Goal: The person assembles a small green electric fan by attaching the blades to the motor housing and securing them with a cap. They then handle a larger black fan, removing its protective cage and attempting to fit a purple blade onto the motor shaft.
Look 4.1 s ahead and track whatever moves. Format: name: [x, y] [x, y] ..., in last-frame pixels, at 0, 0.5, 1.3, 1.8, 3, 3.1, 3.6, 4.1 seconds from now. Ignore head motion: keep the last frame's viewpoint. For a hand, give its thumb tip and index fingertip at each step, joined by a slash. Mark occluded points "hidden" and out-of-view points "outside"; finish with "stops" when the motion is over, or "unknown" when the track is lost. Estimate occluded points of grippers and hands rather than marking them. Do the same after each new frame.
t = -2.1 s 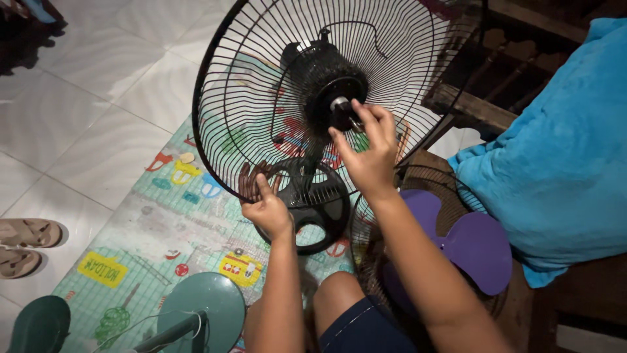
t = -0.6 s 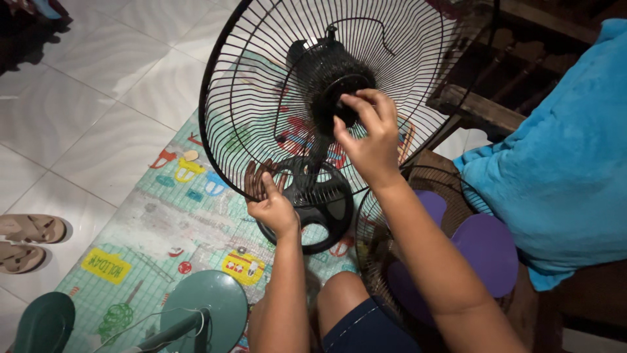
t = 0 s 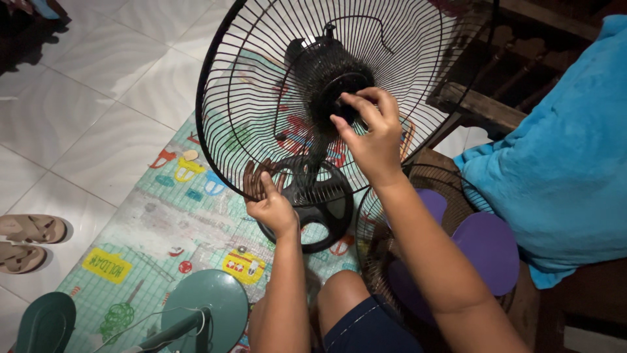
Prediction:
right hand: [336, 119]/[346, 96] [335, 125]/[357, 89] [336, 124]/[347, 93] [333, 121]/[357, 95] [332, 113]/[360, 91] [331, 116]/[362, 90] [336, 128]/[361, 102] [339, 124]/[356, 91]

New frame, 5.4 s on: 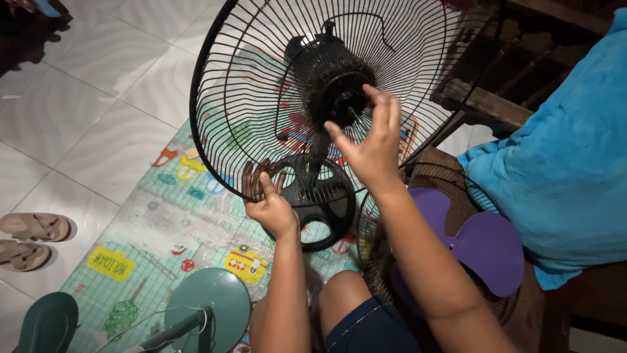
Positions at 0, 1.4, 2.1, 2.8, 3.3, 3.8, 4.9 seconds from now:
right hand: [332, 124]/[365, 88] [323, 131]/[372, 83] [326, 132]/[376, 81] [325, 129]/[352, 83] [341, 130]/[345, 97] [333, 114]/[374, 79] [338, 132]/[340, 98]

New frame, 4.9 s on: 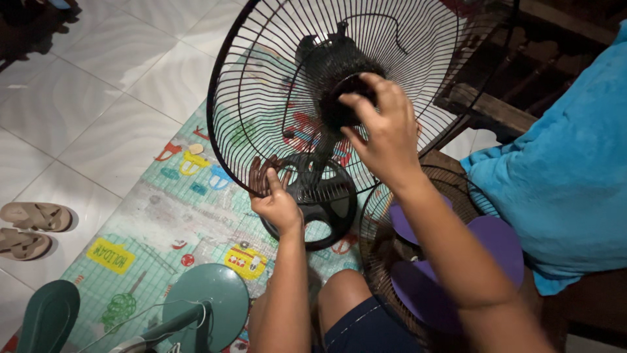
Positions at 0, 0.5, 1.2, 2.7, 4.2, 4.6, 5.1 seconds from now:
right hand: [347, 132]/[351, 98] [345, 104]/[371, 86] [345, 111]/[364, 88] [348, 123]/[356, 97] [342, 111]/[374, 97] [338, 120]/[368, 80] [341, 110]/[371, 90]

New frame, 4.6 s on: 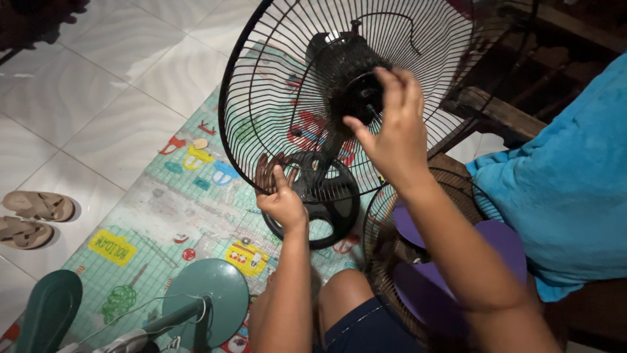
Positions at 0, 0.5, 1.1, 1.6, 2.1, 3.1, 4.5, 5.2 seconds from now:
right hand: [348, 117]/[380, 77] [351, 107]/[382, 88] [355, 116]/[389, 89] [365, 98]/[386, 85] [351, 123]/[380, 80] [350, 118]/[389, 90] [353, 125]/[368, 82] [347, 112]/[378, 90]

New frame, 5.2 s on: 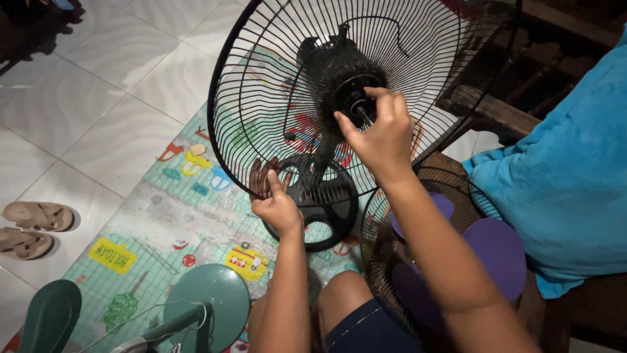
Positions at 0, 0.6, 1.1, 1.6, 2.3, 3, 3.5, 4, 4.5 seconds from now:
right hand: [340, 116]/[371, 93] [338, 112]/[374, 94] [346, 117]/[362, 98] [346, 109]/[370, 97] [351, 101]/[374, 101] [344, 126]/[368, 100] [346, 134]/[354, 94] [348, 122]/[364, 96] [337, 117]/[361, 97]

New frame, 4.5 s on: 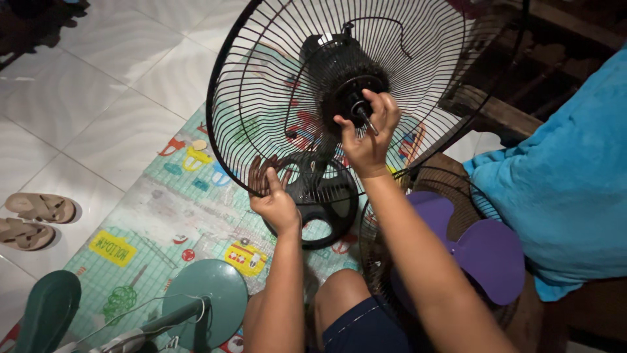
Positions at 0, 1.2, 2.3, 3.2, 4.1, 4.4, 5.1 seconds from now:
black stand fan with wire cage: [345, 90] [341, 100] [336, 109] stops
purple three-wing fan blade: [452, 250] [478, 272] [503, 277] [430, 247] [388, 235] [393, 252] [396, 218]
left hand: [270, 170]/[263, 163] [272, 175]/[256, 160] [385, 254]/[353, 235] [372, 285]/[367, 276] [296, 241]/[293, 229] [284, 224]/[280, 216] [300, 206]/[288, 179]
right hand: [338, 114]/[362, 95] [451, 216]/[461, 199] [527, 314]/[523, 306] [438, 281]/[436, 272] [402, 255]/[451, 208] [379, 224]/[414, 178] [375, 186]/[385, 159]

